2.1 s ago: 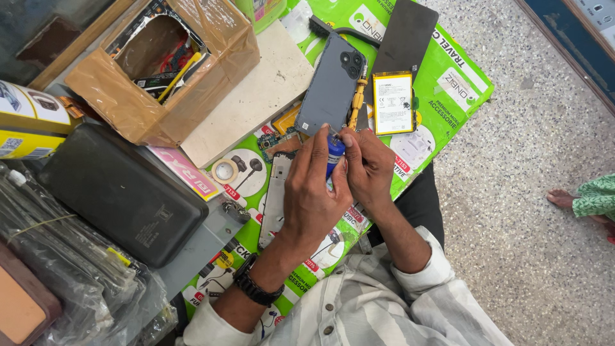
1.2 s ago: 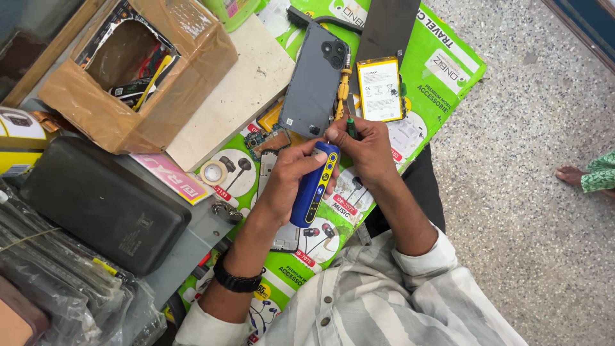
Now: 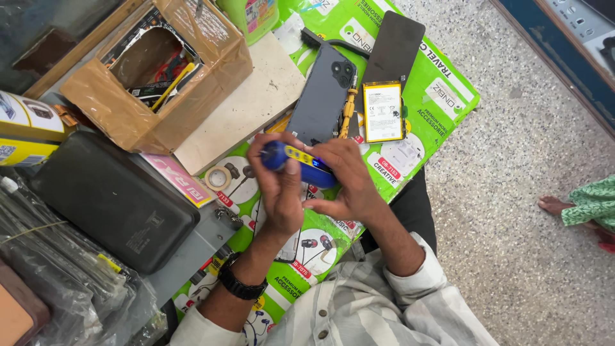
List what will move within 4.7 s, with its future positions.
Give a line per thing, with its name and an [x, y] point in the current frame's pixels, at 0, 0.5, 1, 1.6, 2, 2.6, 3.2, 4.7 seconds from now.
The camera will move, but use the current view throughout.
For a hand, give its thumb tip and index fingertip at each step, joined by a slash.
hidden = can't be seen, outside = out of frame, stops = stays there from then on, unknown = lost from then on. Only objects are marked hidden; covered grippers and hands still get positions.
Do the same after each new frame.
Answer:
blue and yellow rotary tool: [299, 164] [388, 146] [375, 140] [355, 145] [350, 161] [367, 155] [337, 162] [346, 159]
grey phone back cover: [321, 96] [321, 96] [304, 76] [264, 126] [243, 123] [288, 88] [303, 70] [286, 121]
left hand: [293, 161]/[276, 133] [303, 141]/[276, 116] [286, 136]/[283, 129] [294, 159]/[292, 114] [225, 146]/[262, 95] [287, 125]/[318, 71] [255, 77]/[322, 43] [285, 117]/[318, 69]
right hand: [305, 204]/[316, 152] [379, 155]/[398, 121] [352, 147]/[373, 125] [327, 162]/[347, 133] [365, 160]/[337, 139] [389, 151]/[353, 123] [343, 168]/[334, 141] [350, 159]/[349, 131]

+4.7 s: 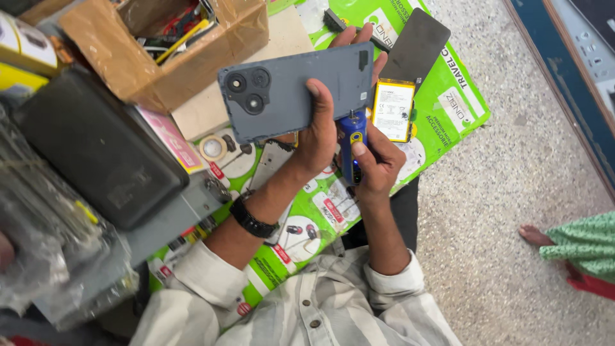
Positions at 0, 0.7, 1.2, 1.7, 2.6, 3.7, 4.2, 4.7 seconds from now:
blue and yellow rotary tool: [353, 146] [302, 180] [300, 185] [299, 171] [309, 168] [312, 164] [315, 162] [322, 161]
grey phone back cover: [297, 91] [243, 143] [238, 155] [235, 143] [245, 138] stops
left hand: [311, 86]/[350, 37] [258, 136]/[284, 133] [253, 151]/[287, 139] [248, 141]/[298, 128] [257, 136]/[297, 118] [264, 134]/[303, 120] [260, 135]/[297, 115] [267, 134]/[289, 113]
right hand: [358, 147]/[360, 117] [302, 182]/[308, 157] [300, 188]/[298, 159] [299, 174]/[300, 147] [310, 170]/[314, 141] [311, 166]/[318, 138] [314, 164]/[322, 136] [321, 162]/[329, 135]

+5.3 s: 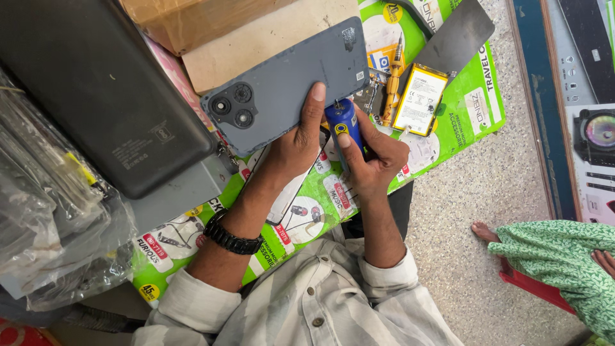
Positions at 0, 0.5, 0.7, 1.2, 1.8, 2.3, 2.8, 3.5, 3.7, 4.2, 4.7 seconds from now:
blue and yellow rotary tool: [344, 132] [352, 129] [349, 130] [351, 129] [352, 129] [370, 126] [348, 130] [373, 132] [386, 132] [357, 141] [352, 118]
grey phone back cover: [286, 86] [285, 86] [285, 86] [283, 86] [281, 86] [274, 83] [283, 89] [271, 85] [269, 82] [268, 103] [268, 103]
left hand: [318, 90]/[331, 82] [316, 89]/[338, 75] [316, 89]/[342, 82] [313, 89]/[334, 76] [311, 87]/[336, 77] [308, 87]/[336, 74] [325, 91]/[328, 85] [318, 86]/[325, 88] [311, 88]/[322, 109] [290, 183]/[318, 183] [264, 321]/[263, 315]
right hand: [343, 136]/[357, 106] [353, 129]/[366, 104] [348, 131]/[364, 106] [351, 129]/[366, 103] [351, 130]/[368, 104] [371, 125]/[388, 100] [349, 132]/[364, 105] [380, 131]/[388, 108] [397, 135]/[403, 110] [368, 147]/[369, 124] [342, 139]/[357, 115]

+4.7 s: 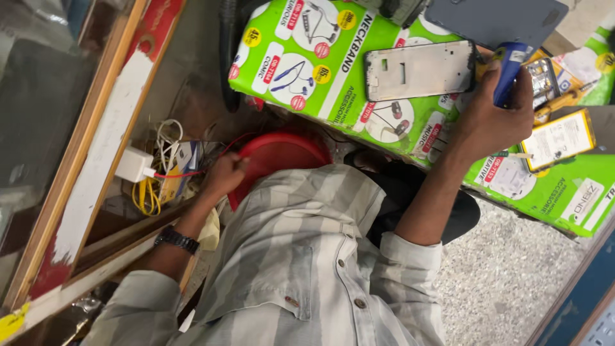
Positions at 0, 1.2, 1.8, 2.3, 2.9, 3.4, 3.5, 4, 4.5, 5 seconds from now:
blue and yellow rotary tool: [509, 72] [484, 66] [484, 66] [484, 66] [481, 67] [481, 65] [478, 66] [485, 90] [549, 139] [501, 106]
grey phone back cover: [495, 17] [495, 17] [495, 17] [495, 17] [495, 17] [495, 17] [495, 17] [495, 17] outside outside
red charging cable: [197, 172] [260, 151] [343, 209] [378, 190] [395, 159] [398, 150] [395, 148] [397, 143] [410, 137] [406, 127]
left hand: [247, 163]/[247, 162] [230, 159]/[238, 157] [211, 120]/[210, 122] [305, 147]/[325, 139] [495, 80]/[509, 84] [487, 75]/[504, 76] [486, 74]/[505, 73] [484, 105]/[506, 105] outside outside
right hand: [497, 64]/[523, 67] [321, 122]/[306, 121] [498, 337]/[478, 324] [503, 221]/[518, 210] [472, 123]/[480, 121] [469, 120]/[476, 118] [470, 120]/[475, 117] [451, 120]/[520, 101] [563, 127]/[571, 93] [548, 97]/[534, 56]

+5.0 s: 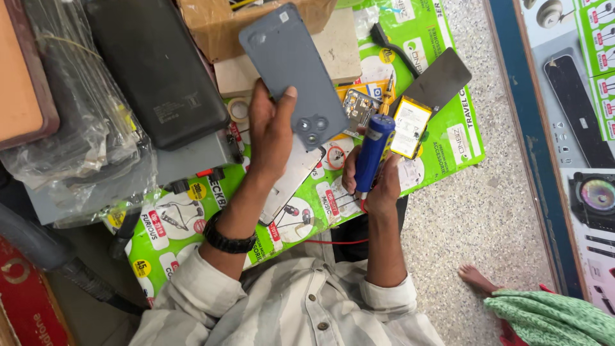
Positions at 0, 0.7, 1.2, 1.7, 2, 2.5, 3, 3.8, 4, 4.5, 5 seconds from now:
blue and yellow rotary tool: [373, 154] [346, 174] [325, 183] [327, 179] [333, 178] stops
grey phone back cover: [293, 77] [293, 63] [295, 69] [298, 74] [290, 78] [297, 97] [279, 103] stops
red charging cable: [341, 242] [345, 233] [338, 217] [332, 213] [333, 215] stops
left hand: [290, 88]/[290, 73] [271, 45]/[321, 40] [251, 40]/[331, 36] [257, 56]/[325, 55] [264, 71]/[312, 57] [297, 83]/[315, 56] [283, 86]/[299, 58] [280, 92]/[297, 64] [273, 90]/[293, 62] [268, 94]/[291, 60] [274, 97]/[296, 63]
right hand: [394, 156]/[361, 133] [355, 166]/[335, 157] [323, 172]/[308, 166] [324, 165]/[310, 163] [334, 164]/[316, 161] [349, 158]/[323, 151] [351, 157]/[326, 153] [348, 157]/[325, 151] stops

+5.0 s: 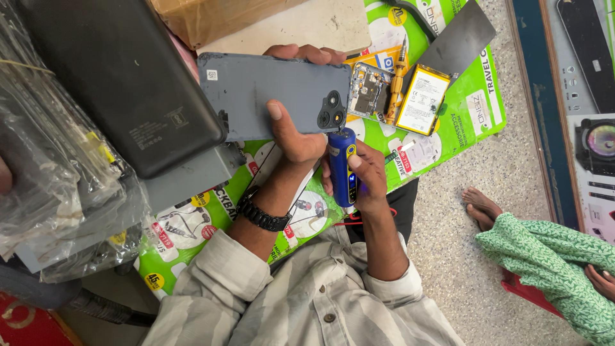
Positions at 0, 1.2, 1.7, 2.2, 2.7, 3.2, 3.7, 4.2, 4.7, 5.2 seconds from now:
blue and yellow rotary tool: [343, 167] [342, 166] [342, 167] [339, 168] [340, 168] [331, 174] stops
grey phone back cover: [275, 96] [270, 96] [273, 82] [272, 71] [270, 71] [281, 63] stops
left hand: [275, 106]/[297, 55] [272, 106]/[293, 56] [261, 100]/[297, 46] [246, 79]/[298, 44] [243, 74]/[295, 44] [253, 56]/[335, 47] [243, 44]/[329, 53] [240, 41]/[325, 59] stops
right hand: [355, 159]/[327, 149] [354, 158]/[327, 150] [355, 159]/[328, 152] [350, 162]/[327, 156] [350, 162]/[328, 158] [334, 174]/[317, 162] [329, 175]/[316, 164] [329, 174]/[316, 161] stops

